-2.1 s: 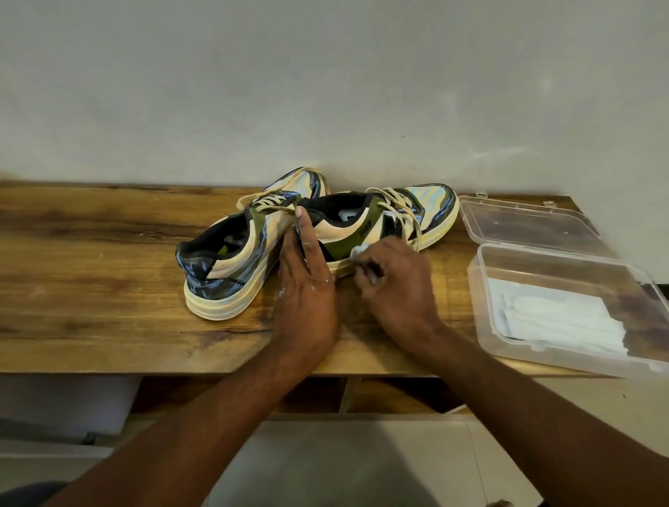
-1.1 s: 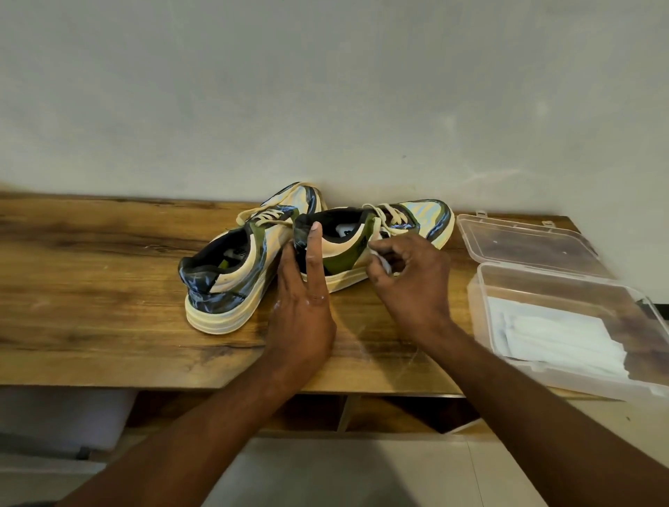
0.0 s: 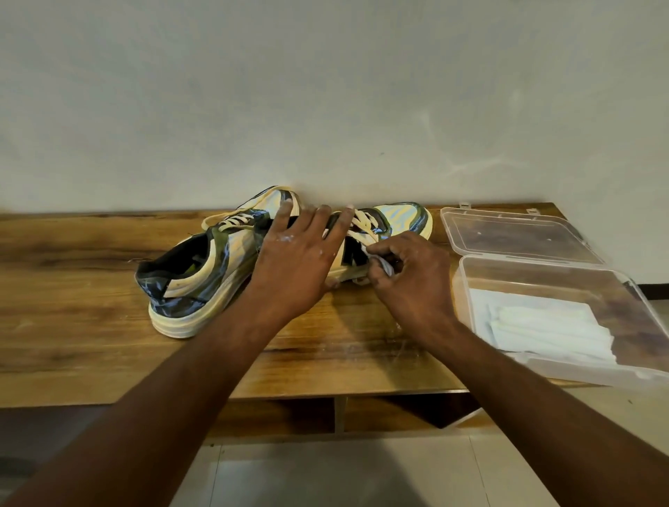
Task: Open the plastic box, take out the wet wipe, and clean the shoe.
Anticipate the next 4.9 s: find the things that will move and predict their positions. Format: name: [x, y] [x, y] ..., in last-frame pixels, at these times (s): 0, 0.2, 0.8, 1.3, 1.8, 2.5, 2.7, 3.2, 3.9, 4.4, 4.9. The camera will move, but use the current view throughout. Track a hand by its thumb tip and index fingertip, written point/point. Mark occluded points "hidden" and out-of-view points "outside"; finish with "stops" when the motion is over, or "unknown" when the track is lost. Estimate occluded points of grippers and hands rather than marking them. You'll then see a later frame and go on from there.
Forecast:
green and cream sneaker: [350, 245] [346, 249] [339, 254] [337, 255] [336, 254] [336, 252] [336, 253] stops
crumpled wet wipe: [383, 263] [375, 268] [397, 252] [391, 249] [381, 249] [360, 258] [395, 242] [378, 242] [345, 261] [364, 264] [369, 258]
left hand: [340, 280]/[345, 204] [331, 287]/[338, 211] [329, 288]/[328, 208] [330, 290]/[328, 212] [329, 288]/[328, 211] [328, 286]/[327, 212] [327, 288]/[326, 213] [329, 286]/[326, 213] [320, 288]/[325, 217] [324, 290]/[328, 217] [323, 293]/[330, 215]
right hand: [375, 262]/[369, 247] [368, 267]/[363, 251] [390, 249]/[390, 231] [385, 253]/[386, 238] [377, 257]/[376, 245] [354, 266]/[349, 255] [387, 239]/[389, 228] [372, 241]/[367, 234] [344, 271]/[339, 282] [356, 265]/[349, 268] [370, 269]/[365, 264]

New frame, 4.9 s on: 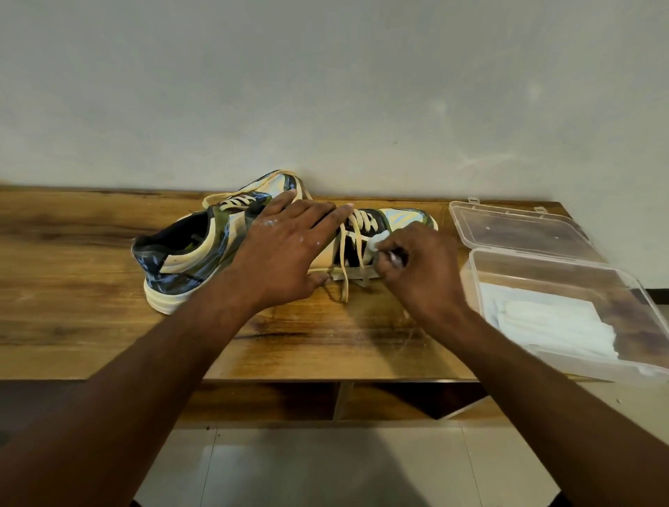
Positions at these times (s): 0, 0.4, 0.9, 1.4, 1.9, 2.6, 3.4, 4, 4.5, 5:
green and cream sneaker: [345, 244] [345, 242] [348, 241] [353, 246] [342, 246] [358, 241] [370, 234] [374, 248] [382, 243] [387, 244]
crumpled wet wipe: [382, 246] [382, 261] [410, 257] [427, 253] [419, 261] [403, 276] [447, 236] [437, 266] [415, 293] [412, 263]
left hand: [332, 279]/[344, 201] [332, 278]/[347, 200] [334, 278]/[348, 201] [332, 278]/[358, 203] [331, 268]/[260, 186] [348, 263]/[272, 194] [344, 246]/[292, 165] [325, 247]/[311, 152] [350, 260]/[358, 199] [406, 343]/[351, 236]
right hand: [382, 257]/[377, 252] [377, 268]/[376, 251] [404, 255]/[401, 247] [426, 255]/[419, 246] [414, 262]/[410, 257] [395, 280]/[394, 275] [440, 242]/[438, 235] [446, 274]/[439, 271] [407, 294]/[406, 290] [408, 274]/[414, 239]

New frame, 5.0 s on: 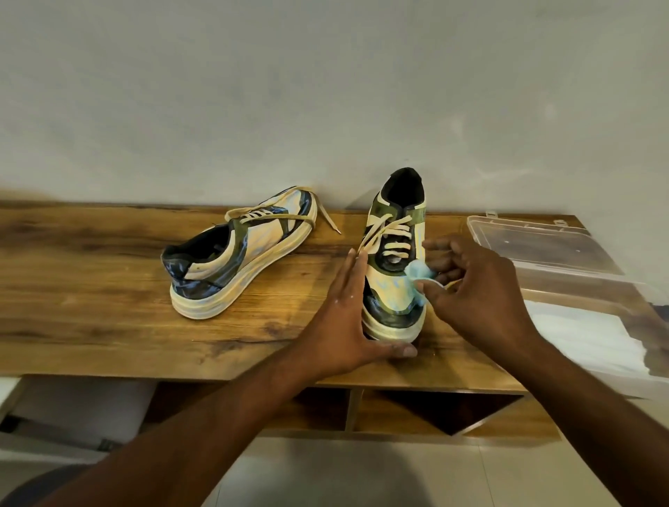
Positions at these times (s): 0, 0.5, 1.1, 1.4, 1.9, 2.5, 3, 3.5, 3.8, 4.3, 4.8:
green and cream sneaker: [396, 256] [394, 249] [395, 250] [395, 248] [397, 248] [397, 246] [398, 246] [400, 241] [398, 239] [400, 238] [400, 248]
crumpled wet wipe: [420, 274] [388, 298] [394, 274] [395, 296] [406, 276] [375, 299] [382, 302] [367, 296] [373, 296] [366, 294] [409, 289]
left hand: [415, 351]/[363, 248] [415, 336]/[368, 253] [416, 339]/[362, 254] [412, 341]/[362, 254] [408, 335]/[361, 251] [406, 342]/[362, 257] [407, 340]/[365, 257] [406, 336]/[373, 264] [412, 334]/[372, 259] [409, 333]/[375, 263] [411, 333]/[370, 251]
right hand: [417, 285]/[422, 251] [387, 307]/[378, 294] [396, 275]/[388, 264] [400, 299]/[389, 292] [406, 280]/[399, 271] [384, 307]/[370, 299] [394, 303]/[379, 299] [372, 295]/[357, 292] [383, 297]/[369, 296] [374, 292]/[360, 287] [416, 298]/[409, 288]

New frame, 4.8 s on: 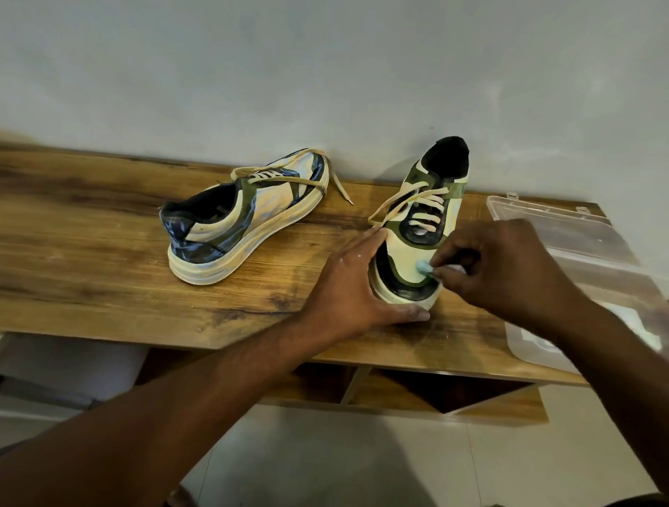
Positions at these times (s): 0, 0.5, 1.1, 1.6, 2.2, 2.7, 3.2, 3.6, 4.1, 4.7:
green and cream sneaker: [422, 223] [425, 224] [425, 221] [425, 221] [426, 218] [424, 209] [421, 219] [427, 220] [436, 219] [384, 221]
crumpled wet wipe: [430, 268] [431, 283] [435, 281] [431, 283] [406, 276] [403, 246] [421, 225] [426, 223] [450, 232] [391, 233]
left hand: [428, 314]/[388, 224] [426, 322]/[402, 228] [426, 325]/[401, 229] [426, 327]/[400, 229] [429, 324]/[404, 227] [428, 319]/[394, 226] [428, 317]/[385, 223] [420, 315]/[390, 224] [421, 294]/[379, 212] [351, 290]/[324, 206]
right hand: [436, 278]/[430, 267] [433, 295]/[432, 282] [437, 292]/[437, 280] [433, 294]/[428, 281] [415, 290]/[408, 274] [403, 252]/[394, 244] [432, 227]/[426, 226] [440, 228]/[431, 220] [445, 236]/[451, 217] [391, 237]/[396, 211]

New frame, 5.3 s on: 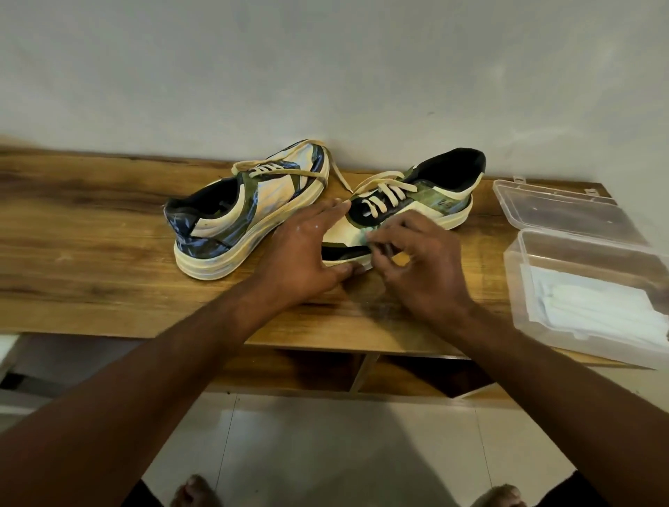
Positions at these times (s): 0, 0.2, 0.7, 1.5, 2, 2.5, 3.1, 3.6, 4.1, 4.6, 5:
crumpled wet wipe: [370, 241] [416, 213] [413, 216] [363, 236] [376, 229] [369, 236] [386, 226] [377, 228] [379, 234] [398, 214] [386, 218]
right hand: [374, 250]/[370, 234] [418, 215]/[420, 202] [412, 222]/[415, 208] [370, 260]/[363, 245] [377, 254]/[371, 243] [370, 258]/[364, 246] [390, 243]/[386, 231] [384, 244]/[380, 228] [379, 252]/[378, 241] [398, 231]/[397, 219] [385, 237]/[384, 227]

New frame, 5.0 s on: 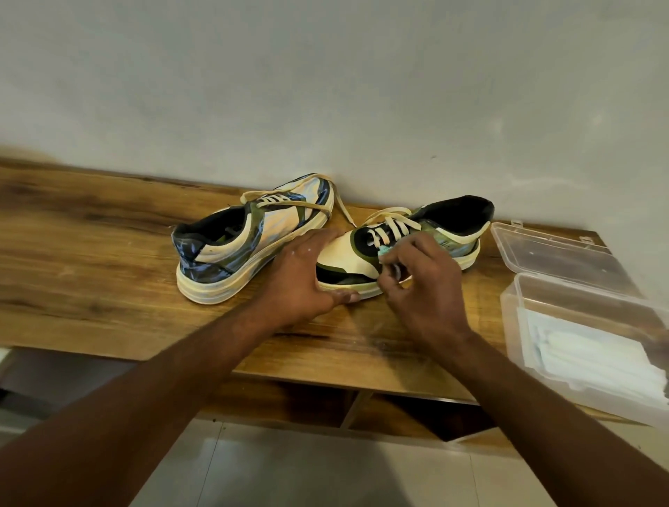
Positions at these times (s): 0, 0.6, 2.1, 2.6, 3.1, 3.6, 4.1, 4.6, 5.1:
crumpled wet wipe: [386, 254] [428, 232] [463, 232] [467, 231] [447, 237] [431, 241] [353, 278] [356, 281] [359, 277]
right hand: [384, 272]/[384, 263] [431, 241]/[431, 228] [464, 249]/[465, 240] [467, 247]/[470, 238] [447, 252]/[450, 243] [432, 255]/[435, 247] [361, 296]/[351, 276] [364, 301]/[357, 288] [361, 296]/[360, 285]

